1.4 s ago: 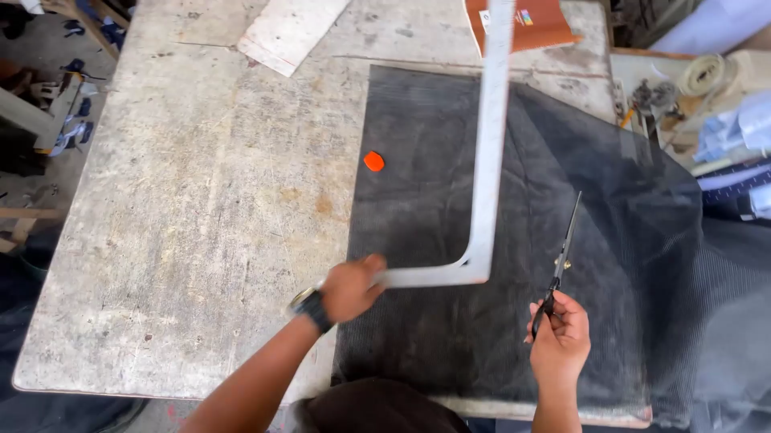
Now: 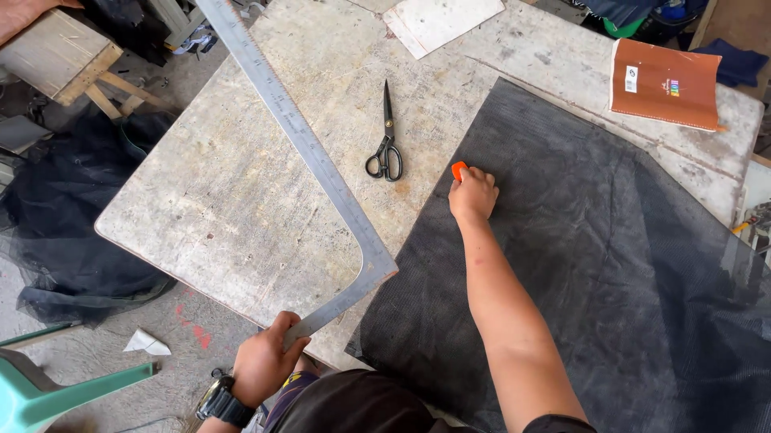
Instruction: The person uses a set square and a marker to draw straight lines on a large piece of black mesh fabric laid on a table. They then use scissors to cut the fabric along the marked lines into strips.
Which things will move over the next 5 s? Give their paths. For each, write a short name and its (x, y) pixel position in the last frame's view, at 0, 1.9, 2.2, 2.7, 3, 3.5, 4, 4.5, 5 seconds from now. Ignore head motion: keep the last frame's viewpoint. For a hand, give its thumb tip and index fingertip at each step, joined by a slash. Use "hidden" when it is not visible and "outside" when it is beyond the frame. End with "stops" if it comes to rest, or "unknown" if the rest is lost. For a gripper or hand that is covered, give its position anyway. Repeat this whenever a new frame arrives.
metal L-shaped set square: (316, 156) (41, 158) (274, 187) (432, 274) (450, 280) (440, 265) (451, 271) (463, 279) (463, 282)
orange tailor's chalk: (459, 170) hidden (369, 293) outside (370, 412) (320, 367) (322, 369) (321, 370) (380, 364)
left hand: (306, 341)/(296, 328) (148, 365)/(146, 340) (207, 355)/(216, 334) (295, 315)/(304, 306) (318, 305)/(325, 298) (318, 294)/(328, 287) (327, 285)/(337, 277) (340, 286)/(349, 280) (340, 285)/(349, 279)

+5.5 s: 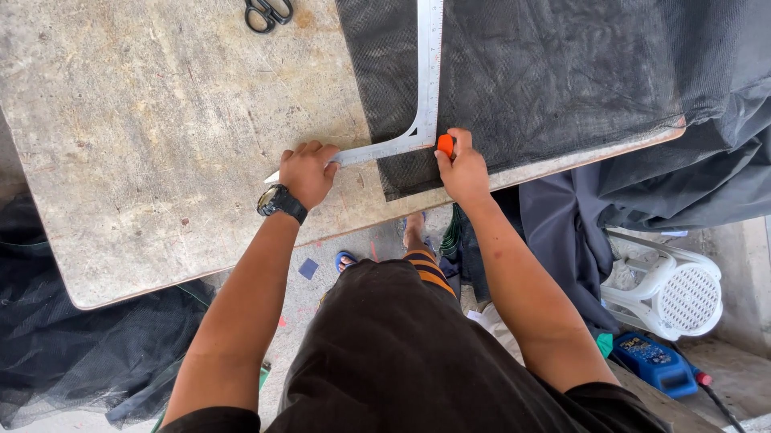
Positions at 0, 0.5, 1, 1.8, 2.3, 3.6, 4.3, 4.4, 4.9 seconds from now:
metal L-shaped set square: (429, 60) (430, 64) (432, 55) (491, 34) (457, 36) (489, 32) (485, 37) (486, 37) (517, 41)
orange tailor's chalk: (445, 144) (441, 143) (473, 216) (518, 198) (562, 119) (520, 132) (493, 123) (499, 146) (544, 191)
left hand: (334, 167)/(336, 155) (335, 167)/(337, 155) (336, 165)/(337, 153) (382, 151)/(384, 139) (383, 160)/(382, 151) (391, 151)/(391, 140) (391, 149)/(391, 139) (391, 149)/(391, 139) (413, 149)/(414, 139)
right hand: (440, 153)/(452, 132) (438, 149)/(441, 130) (468, 226)/(470, 208) (516, 205)/(522, 190) (562, 125)/(562, 117) (522, 143)/(527, 126) (495, 137)/(500, 125) (500, 147)/(504, 139) (546, 193)/(543, 183)

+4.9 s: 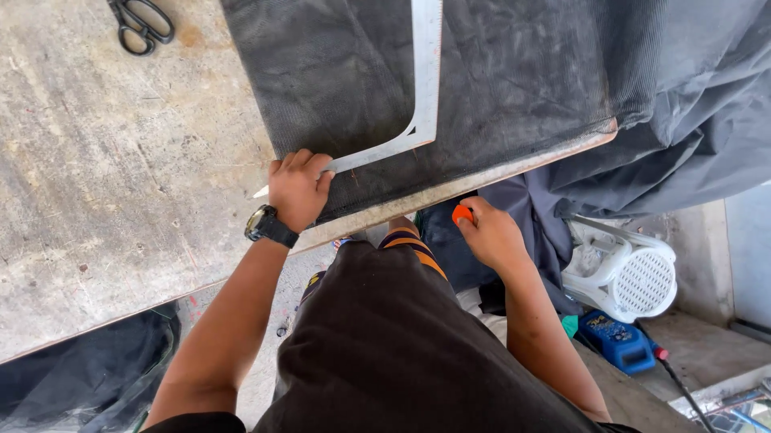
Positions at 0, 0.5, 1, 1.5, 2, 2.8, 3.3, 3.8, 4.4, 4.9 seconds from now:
metal L-shaped set square: (426, 54) (473, 50) (481, 52) (473, 53) (469, 52) (465, 19) outside outside outside outside
orange tailor's chalk: (463, 215) (468, 209) (471, 180) (486, 143) (481, 135) (481, 196) (447, 140) (414, 147) (387, 145) (390, 153)
left hand: (330, 174)/(327, 164) (363, 161)/(362, 150) (372, 157)/(370, 147) (371, 160)/(370, 149) (369, 160)/(366, 149) (360, 150)/(357, 139) (233, 14)/(230, 0) outside outside outside
right hand: (463, 219)/(464, 205) (469, 215)/(471, 199) (473, 189)/(477, 170) (488, 153)/(495, 134) (481, 143)/(488, 124) (481, 200)/(478, 183) (451, 153)/(443, 136) (418, 152)/(413, 142) (388, 150)/(392, 137) (387, 156)/(394, 144)

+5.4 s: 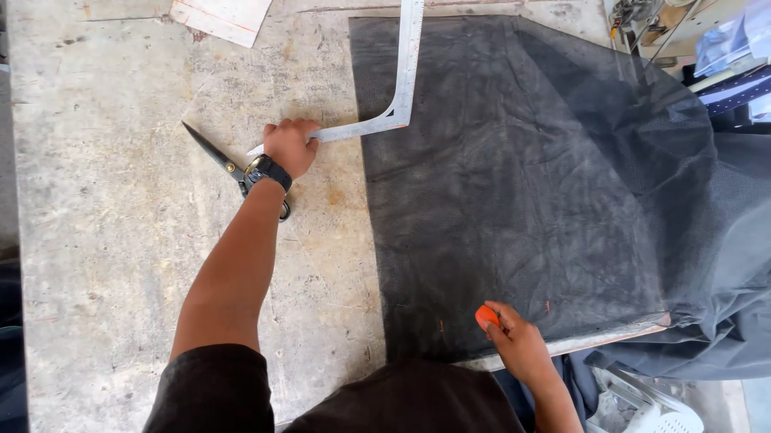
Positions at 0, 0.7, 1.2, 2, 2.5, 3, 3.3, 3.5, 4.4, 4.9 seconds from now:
metal L-shaped set square: (407, 60) (417, 61) (418, 47) (418, 54) (461, 50) (461, 52) (470, 55) (470, 57) (468, 62) (463, 54)
orange tailor's chalk: (487, 316) (468, 263) (427, 125) (430, 145) (486, 265) (486, 257) (483, 248) (482, 233) (470, 120) (521, 172)
left hand: (316, 140)/(319, 131) (318, 133)/(322, 126) (319, 138)/(321, 129) (319, 140)/(319, 130) (356, 129)/(358, 124) (363, 127)/(363, 124) (367, 128)/(368, 119) stops
right hand: (490, 324)/(487, 304) (473, 269)/(469, 249) (424, 133)/(429, 116) (429, 150)/(429, 136) (490, 269)/(485, 252) (490, 262)/(484, 245) (489, 255)/(484, 238) (486, 239)/(482, 223) (466, 126)/(471, 114) (523, 178)/(523, 161)

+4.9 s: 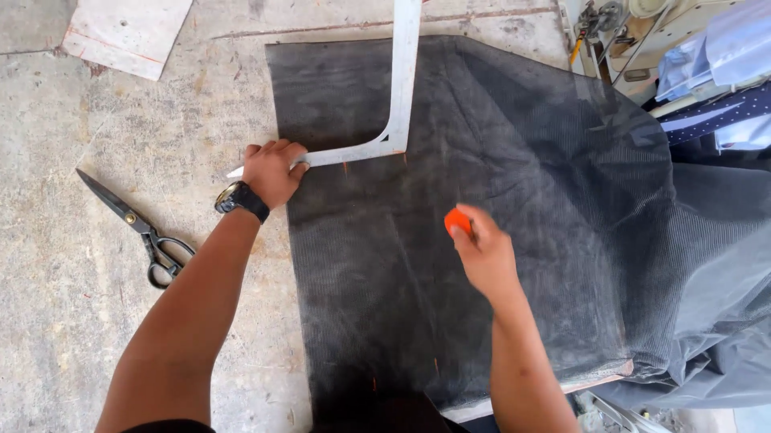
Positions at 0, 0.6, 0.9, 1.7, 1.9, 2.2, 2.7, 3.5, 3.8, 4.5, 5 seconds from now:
metal L-shaped set square: (402, 79) (461, 78) (467, 80) (461, 84) (462, 80) (464, 81) (474, 59) (353, 267) (324, 294) (348, 315) (354, 312)
orange tailor's chalk: (457, 221) (466, 256) (464, 258) (485, 177) (475, 143) (466, 144) (542, 243) outside outside outside outside
left hand: (305, 165)/(304, 156) (356, 161)/(356, 150) (362, 157)/(363, 147) (361, 155)/(362, 145) (361, 155)/(362, 146) (362, 155)/(361, 148) (367, 163)/(369, 155) outside/(282, 415) outside outside/(274, 425) (337, 413)/(324, 355)
right hand: (457, 229)/(460, 207) (465, 262)/(473, 245) (463, 263)/(471, 247) (482, 185)/(492, 167) (472, 148)/(480, 132) (463, 149)/(469, 136) (545, 249)/(545, 232) outside outside (374, 431)/outside outside

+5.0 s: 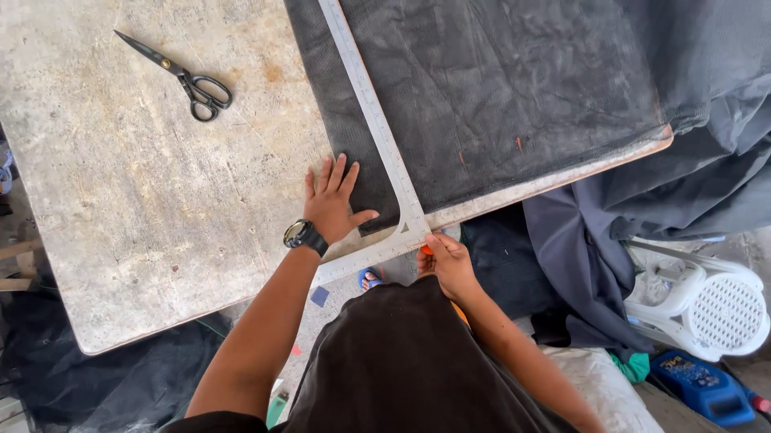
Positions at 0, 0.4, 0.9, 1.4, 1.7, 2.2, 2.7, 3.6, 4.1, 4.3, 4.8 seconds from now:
left hand: (377, 212)/(356, 164) (397, 193)/(369, 150) (397, 199)/(382, 143) (397, 199)/(383, 143) (417, 211)/(434, 151) (422, 201)/(434, 152) (396, 197)/(378, 137) stops

